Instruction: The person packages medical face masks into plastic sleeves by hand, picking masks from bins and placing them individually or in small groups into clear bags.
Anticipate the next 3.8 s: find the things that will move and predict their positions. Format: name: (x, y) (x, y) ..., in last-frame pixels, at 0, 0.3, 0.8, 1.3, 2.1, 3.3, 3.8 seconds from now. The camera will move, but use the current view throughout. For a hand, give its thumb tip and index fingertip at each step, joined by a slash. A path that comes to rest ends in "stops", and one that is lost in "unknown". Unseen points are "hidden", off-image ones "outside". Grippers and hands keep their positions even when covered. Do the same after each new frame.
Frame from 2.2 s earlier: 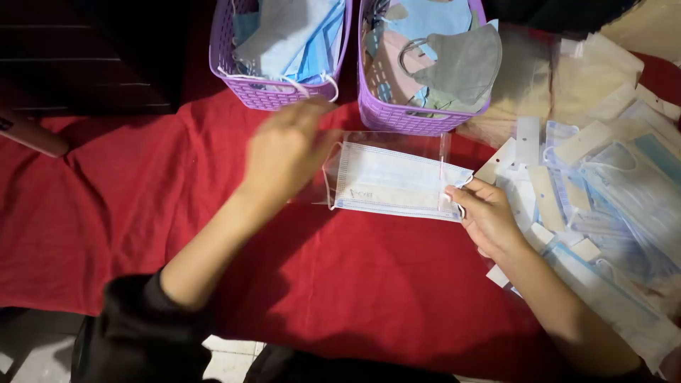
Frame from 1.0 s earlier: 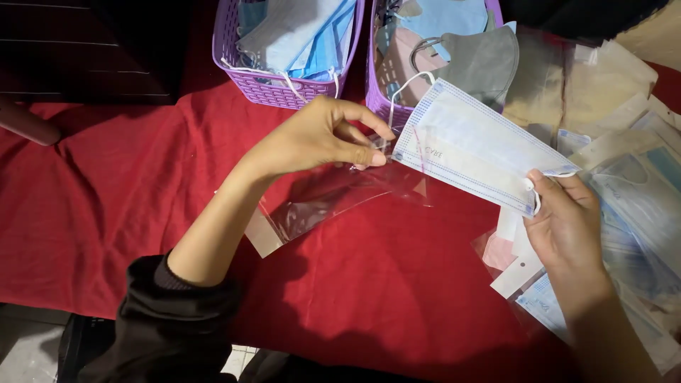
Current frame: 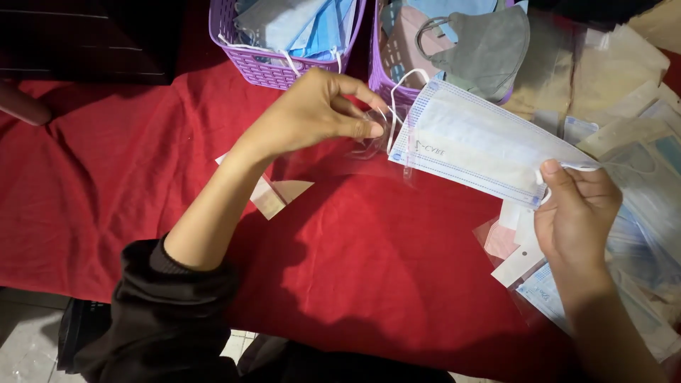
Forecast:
white face mask with blue edging: (479, 141) (467, 148) (463, 164) (447, 173) (434, 181) (438, 149) (391, 146)
clear plastic sleeve with white header: (325, 165) (333, 179) (327, 177) (324, 171) (338, 176) (393, 136) (377, 142)
left hand: (382, 135)/(387, 117) (379, 147)/(391, 140) (380, 145)/(387, 144) (370, 139)/(380, 132) (387, 160)/(399, 152) (404, 176)/(410, 166) (419, 169)/(397, 142)
right hand: (546, 164)/(550, 160) (533, 173)/(540, 176) (530, 177)/(533, 161) (516, 185)/(517, 165) (496, 184)/(495, 185) (500, 166)/(498, 151) (444, 160)/(450, 140)

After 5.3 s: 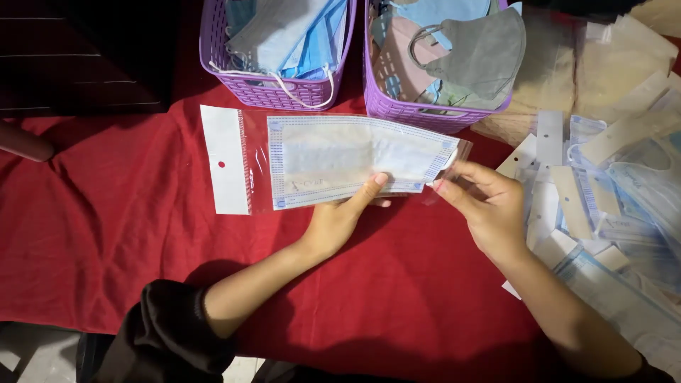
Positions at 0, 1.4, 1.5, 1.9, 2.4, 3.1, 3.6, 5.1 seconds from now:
white face mask with blue edging: (356, 160) (362, 147) (364, 146) (365, 142) (362, 147) (365, 145) (367, 145) (384, 188)
clear plastic sleeve with white header: (335, 160) (349, 141) (350, 141) (351, 137) (350, 142) (352, 140) (356, 141) (379, 186)
left hand: (397, 174)/(389, 174) (388, 178)/(389, 175) (392, 179)/(393, 175) (393, 177)/(397, 174) (391, 180)/(394, 170) (391, 176)/(395, 168) (396, 183)/(400, 173) (376, 210)/(388, 171)
right hand: (438, 182)/(441, 168) (438, 175)/(440, 168) (440, 179)/(441, 173) (436, 171)/(435, 162) (440, 178)/(440, 164) (447, 181)/(442, 152) (442, 181)/(437, 151) (396, 201)/(406, 156)

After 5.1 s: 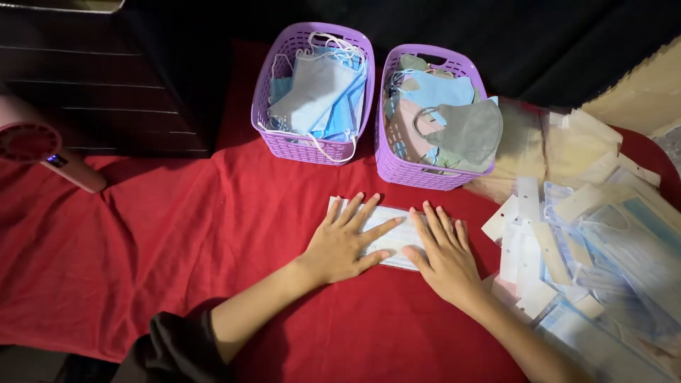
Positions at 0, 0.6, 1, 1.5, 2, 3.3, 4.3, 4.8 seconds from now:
white face mask with blue edging: (396, 236) (411, 259) (599, 213) (637, 233) stops
clear plastic sleeve with white header: (392, 234) (406, 257) (583, 206) (627, 228) stops
light blue pleated face mask: (314, 93) (314, 93) (314, 93) (314, 93) (314, 93) (324, 47) (413, 236) (405, 248)
left hand: (390, 255)/(400, 221) (399, 281)/(404, 228) (400, 288)/(399, 227) (397, 288)/(400, 229) (383, 259)/(381, 215) (309, 62)/(304, 81) (389, 225)/(386, 228) (379, 234)/(386, 238)
right hand: (405, 249)/(413, 209) (438, 250)/(433, 239) (649, 219)/(652, 218) (675, 239)/outside (395, 269)/(390, 232) (401, 269)/(392, 237) (465, 231)/(456, 212) (588, 148)/(583, 147)

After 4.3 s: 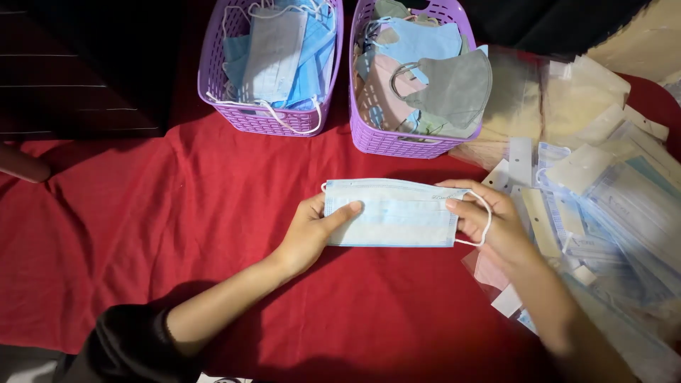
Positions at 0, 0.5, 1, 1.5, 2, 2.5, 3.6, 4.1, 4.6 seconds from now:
light blue pleated face mask: (392, 214) (385, 226) (386, 228) (384, 214) (385, 215) (372, 197) (394, 215) stops
clear plastic sleeve with white header: hidden (588, 93) (589, 106) (452, 189) (412, 199) (366, 185) (398, 219) (394, 208) (375, 191)
left hand: (364, 204)/(362, 206) (356, 213)/(364, 216) (354, 213)/(366, 213) (353, 197)/(362, 198) (376, 214)/(360, 194) (333, 186)/(332, 201) (341, 190)/(349, 178) (348, 194)/(356, 185) (355, 207)/(353, 178)
right hand: (449, 204)/(440, 183) (590, 102)/(584, 101) (613, 86)/(615, 84) (455, 202)/(451, 200) (403, 235)/(393, 215) (446, 204)/(433, 182) (437, 200)/(433, 191) (442, 201)/(438, 191) (442, 205)/(438, 193)

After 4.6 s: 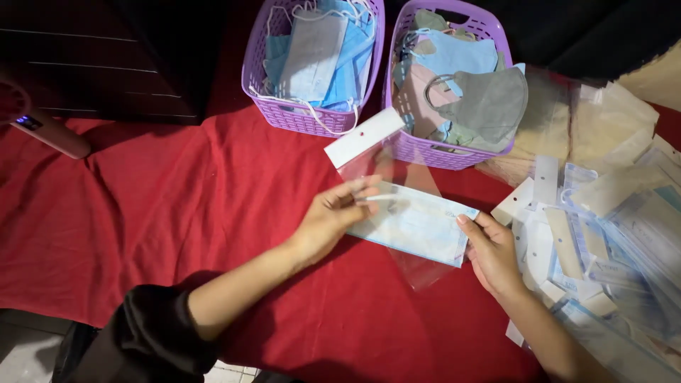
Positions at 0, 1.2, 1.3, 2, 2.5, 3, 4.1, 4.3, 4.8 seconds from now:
light blue pleated face mask: (411, 223) (413, 228) (414, 229) (407, 230) (405, 232) (411, 234) (446, 227) (454, 224) (453, 207)
clear plastic sleeve with white header: (396, 197) (391, 194) (387, 196) (360, 180) (338, 166) (347, 174) (352, 169) (349, 165) (341, 166)
left hand: (374, 211)/(374, 181) (379, 209)/(350, 158) (387, 219)/(377, 173) (364, 188)/(348, 151) (350, 182)/(310, 133) (352, 187)/(305, 139) (364, 192)/(337, 134) (363, 187)/(325, 125) (355, 180)/(305, 123)
right hand: (459, 217)/(456, 205) (447, 229)/(448, 219) (447, 229)/(448, 222) (449, 229)/(446, 222) (447, 231)/(441, 220) (453, 230)/(446, 214) (489, 217)/(480, 201) (498, 215)/(491, 201) (502, 211)/(497, 196)

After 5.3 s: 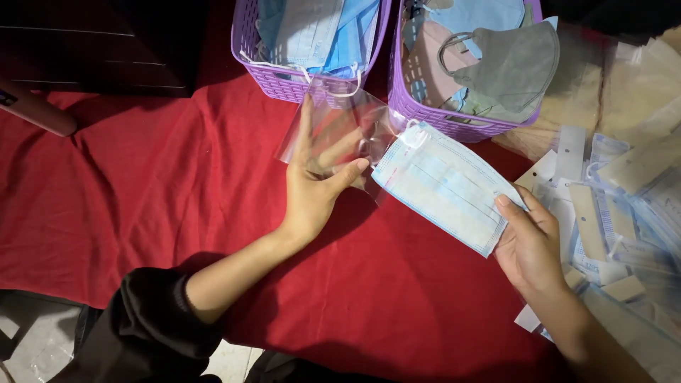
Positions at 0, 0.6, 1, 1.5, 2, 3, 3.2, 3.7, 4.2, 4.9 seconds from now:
light blue pleated face mask: (447, 187) (447, 188) (437, 190) (432, 193) (427, 188) (422, 196) (424, 197) (433, 195) stops
clear plastic sleeve with white header: (344, 138) (337, 136) (343, 142) (365, 156) (396, 171) (408, 185) (411, 186) (419, 186) stops
left hand: (362, 163)/(298, 100) (358, 161)/(292, 103) (369, 170)/(305, 109) (379, 180)/(333, 116) (389, 191)/(375, 133) (413, 215)/(416, 197) (407, 214)/(418, 203) (403, 214)/(425, 206) (386, 188)/(381, 143) (399, 210)/(390, 161)
right hand: (500, 199)/(494, 184) (502, 202)/(496, 182) (492, 212)/(491, 189) (484, 212)/(479, 187) (479, 212)/(475, 188) (470, 214)/(466, 200) (473, 212)/(467, 198) (482, 215)/(505, 239) (484, 215)/(479, 198) (475, 209)/(473, 199)

